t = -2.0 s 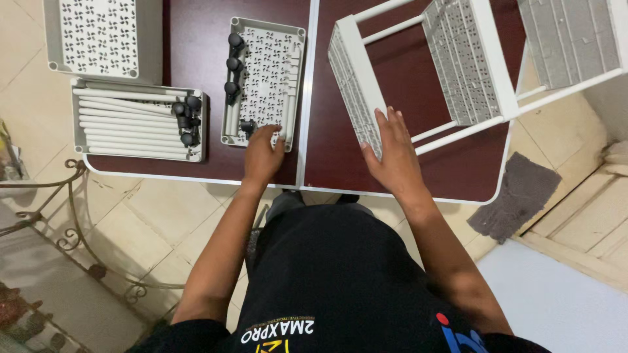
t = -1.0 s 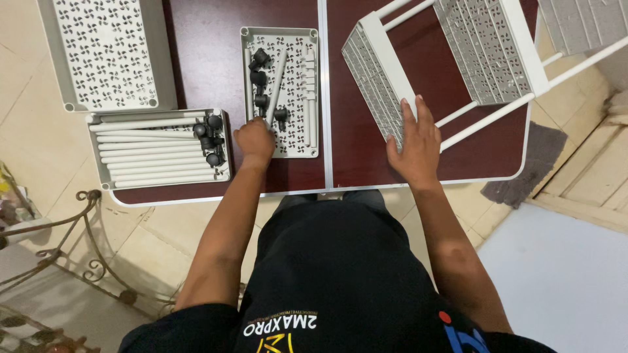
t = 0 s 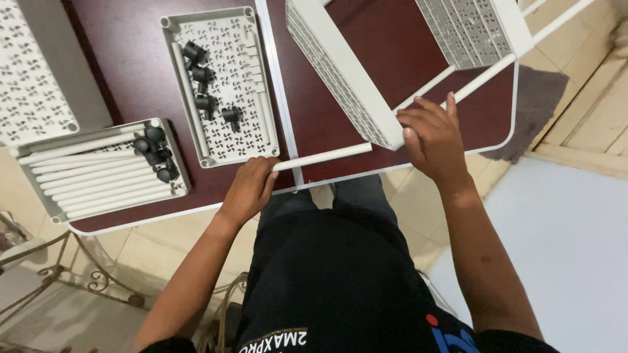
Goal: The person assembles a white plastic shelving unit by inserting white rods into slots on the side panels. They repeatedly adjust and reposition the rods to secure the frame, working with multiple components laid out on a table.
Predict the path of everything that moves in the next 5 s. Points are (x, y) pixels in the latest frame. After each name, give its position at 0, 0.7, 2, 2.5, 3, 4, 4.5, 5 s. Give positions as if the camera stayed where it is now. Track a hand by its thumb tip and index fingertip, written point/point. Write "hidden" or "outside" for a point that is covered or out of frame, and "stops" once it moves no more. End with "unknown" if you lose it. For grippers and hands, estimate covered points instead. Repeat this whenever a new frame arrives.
white plastic rod: (316, 158) (343, 194) (338, 171) (342, 172) (341, 177) (350, 177) (347, 172) (338, 170)
white plastic shelving frame: (473, 24) (479, 54) (457, 73) (463, 73) (470, 72) (479, 75) (485, 71) (490, 66)
left hand: (275, 174)/(277, 163) (294, 212)/(295, 192) (285, 202)/(291, 183) (290, 198)/(300, 180) (299, 200)/(296, 185) (319, 194)/(303, 196) (327, 179)/(319, 183) (366, 157)/(346, 160)
right hand: (404, 126)/(398, 119) (423, 173)/(411, 160) (415, 125)/(407, 124) (416, 118)/(410, 121) (422, 118)/(413, 118) (433, 109)/(420, 109) (435, 100)/(427, 99) (434, 99)/(424, 97)

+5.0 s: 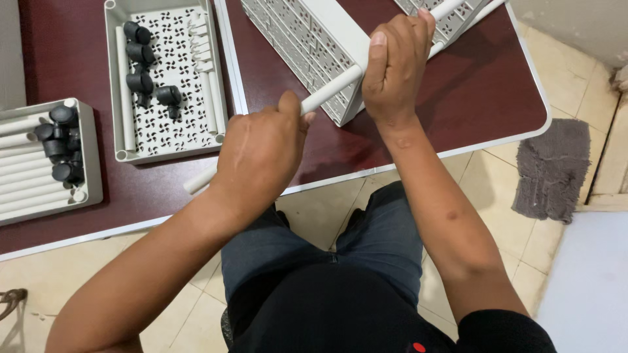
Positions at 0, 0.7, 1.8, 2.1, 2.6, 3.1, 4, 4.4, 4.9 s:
white plastic rod: (275, 128) (250, 145) (222, 178) (223, 176) (224, 179) (235, 189) stops
white plastic shelving frame: (442, 12) outside (399, 12) (407, 12) (415, 21) (423, 22) (415, 31) (417, 23) (415, 28)
left hand: (312, 115)/(289, 124) (310, 121)/(294, 124) (313, 146)/(293, 154) (313, 148)/(293, 150) (304, 151)/(296, 150) (305, 163)/(282, 173) (279, 185)/(265, 172) (287, 182)/(264, 189) (296, 172)/(277, 177)
right hand: (380, 36)/(373, 47) (350, 64)/(356, 79) (329, 106)/(339, 129) (329, 108)/(341, 128) (324, 110)/(341, 127) (338, 119)/(351, 138) stops

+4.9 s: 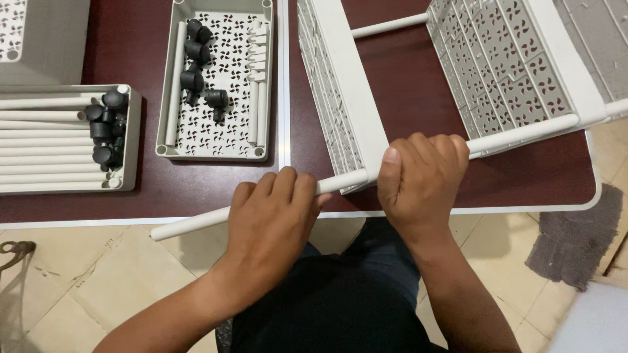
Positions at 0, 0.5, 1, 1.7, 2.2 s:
white plastic shelving frame: (510, 64) (514, 64) (517, 66) (522, 72) (519, 73)
left hand: (327, 195)/(305, 196) (342, 195)/(308, 197) (344, 190)/(311, 197) (349, 187)/(321, 191) (357, 185)/(324, 188)

